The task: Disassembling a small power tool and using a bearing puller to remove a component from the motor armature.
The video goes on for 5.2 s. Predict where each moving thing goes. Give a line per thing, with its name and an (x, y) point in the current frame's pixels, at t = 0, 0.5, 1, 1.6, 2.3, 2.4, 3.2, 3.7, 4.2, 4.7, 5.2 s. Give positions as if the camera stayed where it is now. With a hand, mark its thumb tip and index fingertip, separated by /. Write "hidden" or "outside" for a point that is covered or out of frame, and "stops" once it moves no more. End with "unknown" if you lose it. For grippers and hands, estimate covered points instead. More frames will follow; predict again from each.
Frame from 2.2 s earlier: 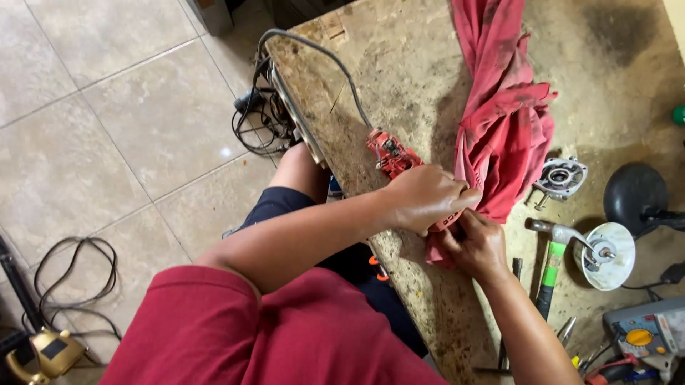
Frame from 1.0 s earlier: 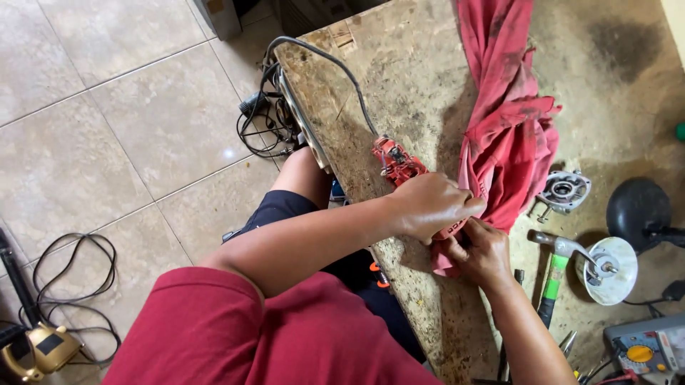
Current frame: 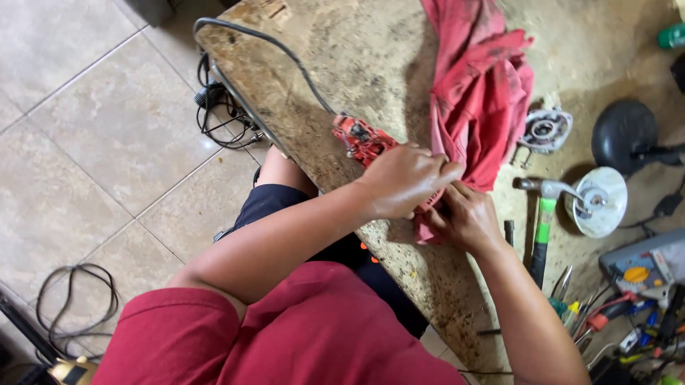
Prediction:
red corded power tool body: (394, 164) (386, 155) (376, 155) (372, 152) (375, 157) (374, 156) (378, 157) (378, 157) (377, 156) (382, 158) (387, 164)
stained pink-red cloth: (479, 88) (479, 89) (474, 100) (472, 98) (469, 98) (471, 97) (472, 95) (470, 99) (470, 99) (482, 104) (470, 116)
left hand: (403, 207)/(444, 173) (402, 210)/(448, 169) (402, 216)/(445, 173) (404, 217)/(447, 180) (430, 218)/(444, 188) (426, 214)/(442, 187) (420, 223)/(468, 178) (419, 225)/(472, 178) (418, 225)/(469, 181) (419, 236)/(473, 180) (416, 236)/(416, 197)
right hand: (425, 204)/(443, 200) (421, 203)/(444, 206) (422, 208)/(439, 191) (435, 210)/(439, 195) (431, 204)/(440, 198) (433, 204)/(440, 198) (487, 202)/(493, 194) (477, 205)/(483, 197) (477, 205)/(484, 197) (485, 222)/(505, 207) (448, 300)/(464, 290)

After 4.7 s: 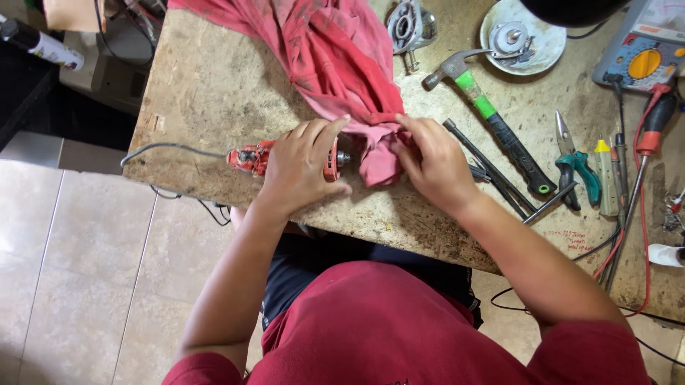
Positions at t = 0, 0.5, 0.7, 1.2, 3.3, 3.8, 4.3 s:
stained pink-red cloth: (336, 56) (337, 72) (337, 72) (337, 72) hidden hidden hidden
left hand: (349, 198)/(344, 124) (338, 200)/(301, 173) (336, 197)/(309, 178) (340, 196)/(310, 178) outside/(482, 363) (440, 316)/(471, 304) outside
right hand: (392, 146)/(393, 122) (435, 231)/(440, 213) (438, 228)/(442, 214) (430, 237)/(441, 220) outside outside outside

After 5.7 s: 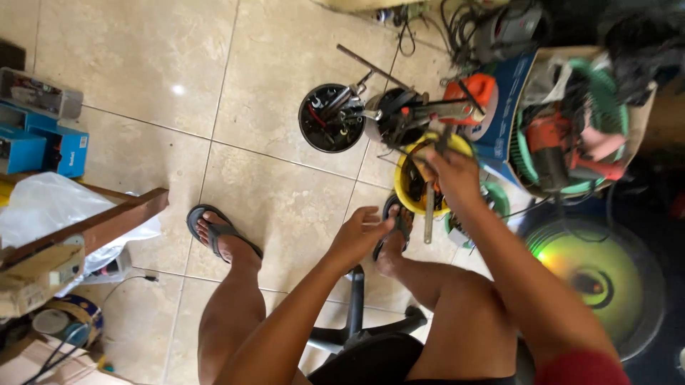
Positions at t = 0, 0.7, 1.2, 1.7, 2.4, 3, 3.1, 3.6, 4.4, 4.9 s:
dark metal bearing puller: (437, 150) (298, 191) (283, 203) (295, 192) (275, 216) outside outside outside outside outside
left hand: (391, 224)/(375, 211) (292, 185)/(288, 191) (260, 184)/(278, 187) (262, 190)/(302, 176) (262, 218)/(279, 200) outside outside outside outside outside
right hand: (423, 152)/(426, 167) (371, 230)/(368, 211) (324, 237)/(329, 188) (339, 230)/(335, 197) (330, 243)/(314, 240) outside/(269, 373) outside outside outside outside

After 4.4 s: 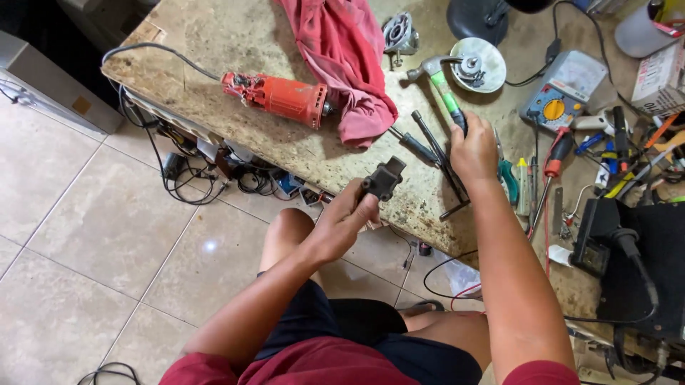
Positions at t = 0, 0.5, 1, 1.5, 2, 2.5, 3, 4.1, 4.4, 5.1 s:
dark metal bearing puller: (378, 190) (379, 167) (404, 181) (406, 187) (376, 212) (363, 223) (365, 218) (366, 147) (362, 148) (367, 144)
claw hammer with green and black handle: (449, 104) (475, 239) (521, 270) (479, 256) (454, 263) (437, 267) (456, 247) (467, 156) stops
left hand: (377, 199)/(380, 202) (359, 146)/(368, 154) (397, 159)/(414, 159) (406, 163)/(424, 157) (374, 192)/(380, 187) (364, 200)/(371, 198) (367, 196)/(375, 201) (378, 139)/(377, 143) (373, 142)/(358, 147) (294, 124)/(313, 81)
right hand: (456, 125)/(466, 111) (477, 254)/(473, 230) (505, 273)/(487, 260) (473, 264)/(460, 244) (458, 267)/(439, 249) (436, 272)/(416, 258) (458, 254)/(448, 238) (371, 179)/(375, 137) (365, 170)/(370, 139) (363, 142)/(358, 139)

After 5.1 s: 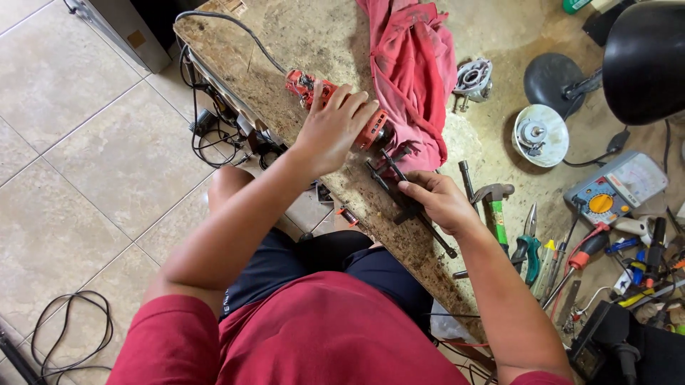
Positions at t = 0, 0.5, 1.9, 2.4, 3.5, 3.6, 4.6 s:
red corded power tool body: (340, 110) (330, 120) (327, 120) (323, 120) (322, 116) (320, 113) (324, 121)
dark metal bearing puller: (405, 187) (406, 189) (391, 180) (383, 175) (381, 172) (380, 169) (384, 176)
left hand: (339, 144)/(371, 109) (321, 130)/(363, 118) (329, 153)/(363, 118) (348, 164)/(373, 146) (353, 152)/(366, 150) (348, 169)/(370, 139) (394, 170)/(391, 173)
right hand: (401, 185)/(397, 179) (407, 186)/(404, 179) (387, 186)/(384, 160) (369, 202)/(384, 162) (371, 190)/(386, 167) (370, 186)/(387, 169) (386, 183)/(386, 161)

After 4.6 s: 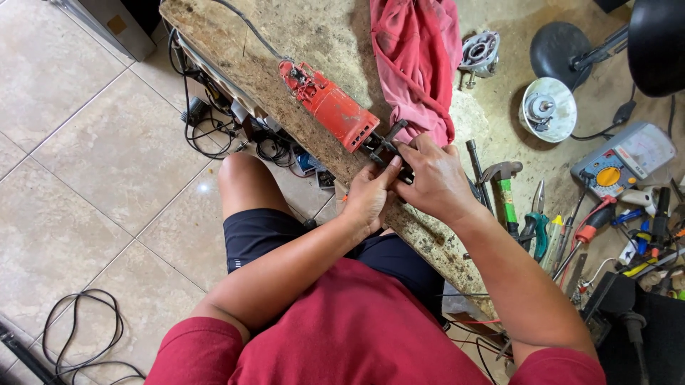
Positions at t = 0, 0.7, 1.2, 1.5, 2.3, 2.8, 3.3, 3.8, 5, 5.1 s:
left hand: (404, 153)/(400, 156) (399, 155)/(393, 157) (399, 154)/(392, 156) (399, 154)/(393, 156) (398, 155)/(394, 155) stops
right hand: (397, 168)/(395, 145) (405, 126)/(400, 113) (394, 115)/(399, 124) (386, 112)/(399, 126) (392, 119)/(397, 127) (389, 112)/(401, 131) (387, 111)/(396, 126) (391, 115)/(397, 125) (387, 115)/(395, 130) (385, 112)/(397, 129)

